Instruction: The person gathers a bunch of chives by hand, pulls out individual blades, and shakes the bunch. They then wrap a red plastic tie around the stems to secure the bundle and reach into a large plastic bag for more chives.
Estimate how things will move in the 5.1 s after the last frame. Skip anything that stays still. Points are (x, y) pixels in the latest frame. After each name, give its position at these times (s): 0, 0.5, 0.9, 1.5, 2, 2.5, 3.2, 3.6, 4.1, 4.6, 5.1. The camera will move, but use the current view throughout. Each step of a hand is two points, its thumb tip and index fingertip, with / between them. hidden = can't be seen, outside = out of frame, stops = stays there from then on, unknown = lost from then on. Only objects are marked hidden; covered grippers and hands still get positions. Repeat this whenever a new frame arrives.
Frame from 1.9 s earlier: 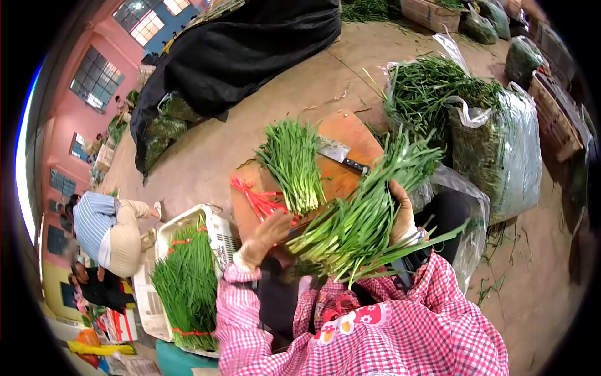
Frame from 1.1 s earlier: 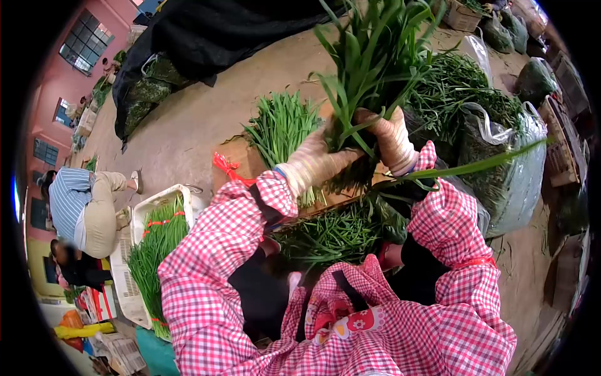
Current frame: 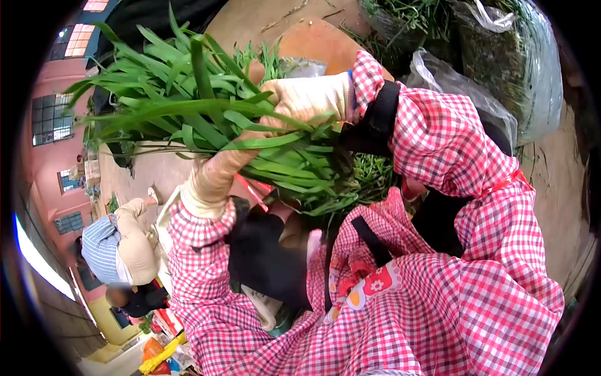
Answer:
bunch of green chives: (225, 127) (250, 254) (242, 268) (214, 275) (225, 250) (249, 247) (230, 243) (215, 242) (220, 241) (204, 241) (212, 243)
left hand: (243, 146)/(271, 117) (240, 265)/(228, 223) (221, 286)/(213, 251) (170, 310)/(172, 293) (184, 280)/(191, 267) (201, 286)/(203, 263) (200, 290)/(200, 271) (197, 289)/(196, 270) (193, 292)/(190, 274) (193, 284)/(194, 267) (204, 280)/(201, 264)
right hand: (252, 133)/(241, 129) (317, 239)/(282, 211) (325, 212)/(320, 206) (359, 199)/(342, 166) (254, 225)/(253, 208) (295, 200)/(289, 191) (270, 239)/(274, 236) (329, 258)/(337, 251) (245, 276)/(253, 281) (307, 256)/(281, 216) (310, 311)/(300, 304)

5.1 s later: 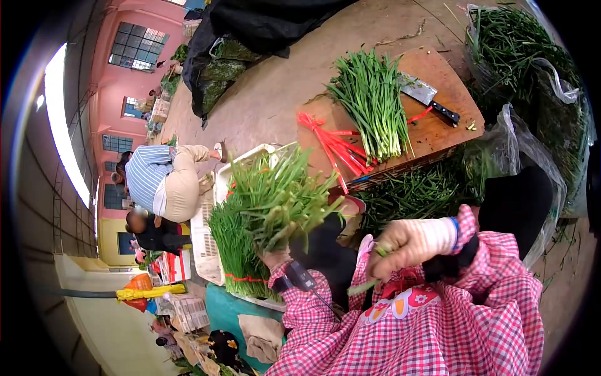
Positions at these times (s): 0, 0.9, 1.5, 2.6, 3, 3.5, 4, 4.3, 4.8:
bunch of green chives: (280, 202) (290, 218) (288, 230) (280, 224) (283, 232) (277, 230) (280, 227) (288, 223) (290, 225)
left hand: (255, 232)/(259, 218) (257, 217)/(247, 220) (220, 219)/(230, 217) (213, 222)/(215, 223) (215, 222)/(220, 224) (214, 230)/(213, 230) (214, 224)/(219, 219) (217, 226)/(227, 212) (221, 228)/(233, 217)
right hand: (381, 273)/(369, 268) (421, 233)/(416, 221) (365, 222)/(348, 205) (381, 199)/(376, 198) (357, 216)/(339, 195) (390, 212)/(382, 219) (344, 221)/(335, 209) (378, 203)/(370, 201) (361, 213)/(359, 196)

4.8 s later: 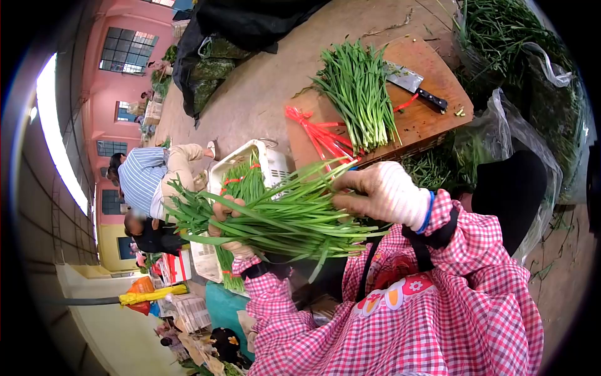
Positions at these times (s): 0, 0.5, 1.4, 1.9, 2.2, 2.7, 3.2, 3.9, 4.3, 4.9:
bunch of green chives: (277, 218) (279, 223) (289, 214) (298, 210) (296, 209) (302, 211) (303, 216) (301, 209) (281, 214) (294, 206)
left hand: (210, 224)/(220, 212) (212, 225)/(217, 225) (225, 206)/(237, 200) (236, 205)/(247, 196) (232, 208)/(240, 202) (241, 211)/(248, 207) (232, 215)/(242, 214) (237, 217)/(245, 203) (226, 224)/(230, 215) (243, 226)/(245, 212)
right hand: (344, 203)/(342, 186) (376, 204)/(355, 167) (357, 200)/(336, 179) (394, 151)/(384, 149) (385, 214)/(380, 184) (367, 197)/(365, 194) (367, 215)/(353, 199) (368, 185)/(372, 180) (398, 184)/(394, 169) (349, 174)/(345, 177)

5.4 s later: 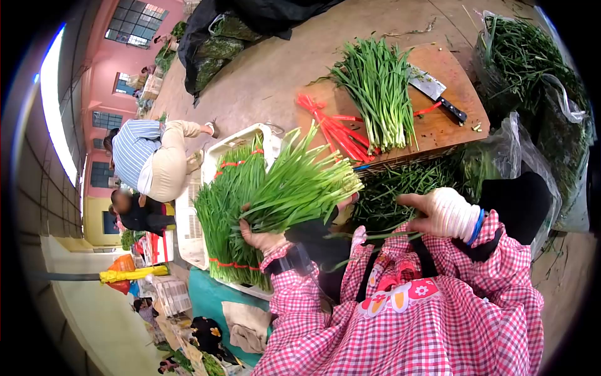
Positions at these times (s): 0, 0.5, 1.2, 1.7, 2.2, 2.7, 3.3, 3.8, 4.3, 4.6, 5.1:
bunch of green chives: (293, 191) (298, 193) (302, 192) (269, 187) (281, 193) (275, 194) (264, 182) (284, 182) (278, 178) (283, 175) (281, 168)
left hand: (240, 219)/(244, 204) (240, 223)/(242, 210) (239, 191)/(247, 182) (211, 207)/(220, 193) (217, 208)/(228, 192) (218, 196)/(230, 182) (204, 207)/(213, 191) (227, 212)/(235, 199) (225, 209)/(231, 197) (229, 210)/(237, 198) (231, 208)/(240, 198)
right hand: (411, 228)/(403, 200) (356, 205)/(355, 203) (375, 214)/(366, 218) (412, 221)/(404, 201) (343, 209)/(348, 190) (354, 221)/(353, 225) (380, 231)/(368, 208) (326, 201)/(327, 219) (395, 230)/(399, 225) (346, 203)/(343, 198) (410, 226)/(404, 240)

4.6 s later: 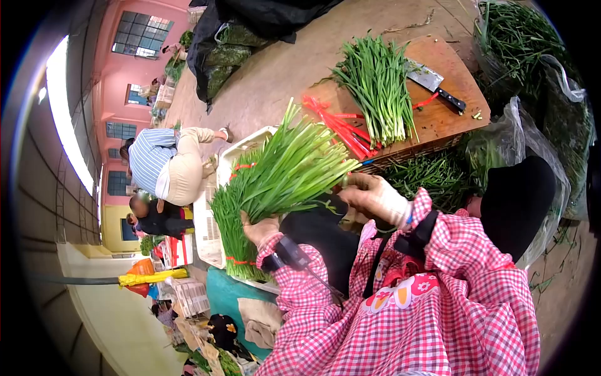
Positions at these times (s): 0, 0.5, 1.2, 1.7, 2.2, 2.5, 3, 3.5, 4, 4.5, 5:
bunch of green chives: (289, 174) (288, 168) (294, 167) (294, 177) (294, 180) (292, 182) (296, 184) (300, 183) (288, 183) (279, 183) (286, 181)
left hand: (239, 209)/(247, 198) (242, 207)/(251, 198) (246, 208)/(255, 197) (249, 211)/(255, 197) (252, 214)/(259, 199) (255, 218)/(261, 203) (257, 217)/(264, 201) (259, 217)/(265, 203) (236, 206)/(246, 187) (221, 202)/(233, 186) (222, 199)/(234, 185)
right hand: (344, 197)/(343, 193) (404, 217)/(400, 231) (340, 239)/(335, 231) (362, 181)/(363, 155) (339, 187)/(339, 165) (335, 185)/(333, 191) (333, 185)/(331, 176) (339, 196)/(329, 170) (374, 215)/(370, 218) (367, 191)/(354, 172) (339, 173)/(329, 172)

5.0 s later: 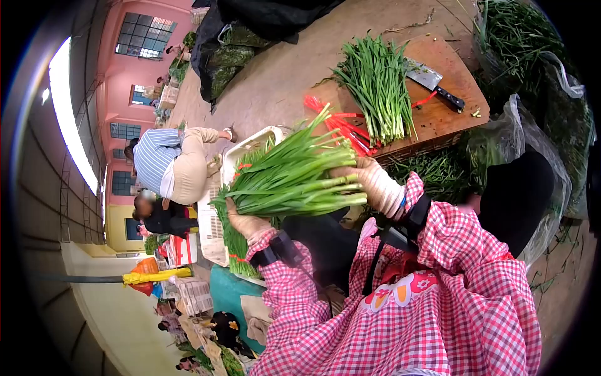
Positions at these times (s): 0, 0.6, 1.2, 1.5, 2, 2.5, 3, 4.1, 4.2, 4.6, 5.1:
bunch of green chives: (286, 179) (272, 175) (283, 168) (290, 164) (258, 177) (264, 172) (245, 164) (385, 119) (398, 124) (446, 101) (435, 110)
left hand: (224, 196)/(237, 183) (220, 204)/(225, 191) (231, 201)/(238, 186) (236, 200)/(241, 183) (206, 190)/(214, 174) (222, 169)/(232, 157) (220, 141)/(240, 128) (397, 41)/(390, 46) (376, 48)/(372, 40) (416, 159)/(436, 153) (446, 155)/(452, 156)
right hand: (337, 171)/(327, 169) (387, 205)/(373, 185) (332, 190)/(333, 192) (341, 184)/(338, 183) (411, 214)/(404, 196) (338, 188)/(338, 199) (385, 182)/(376, 103) (389, 130)/(357, 131) (412, 121)/(373, 110) (452, 97)/(422, 80) (437, 99)/(433, 104)

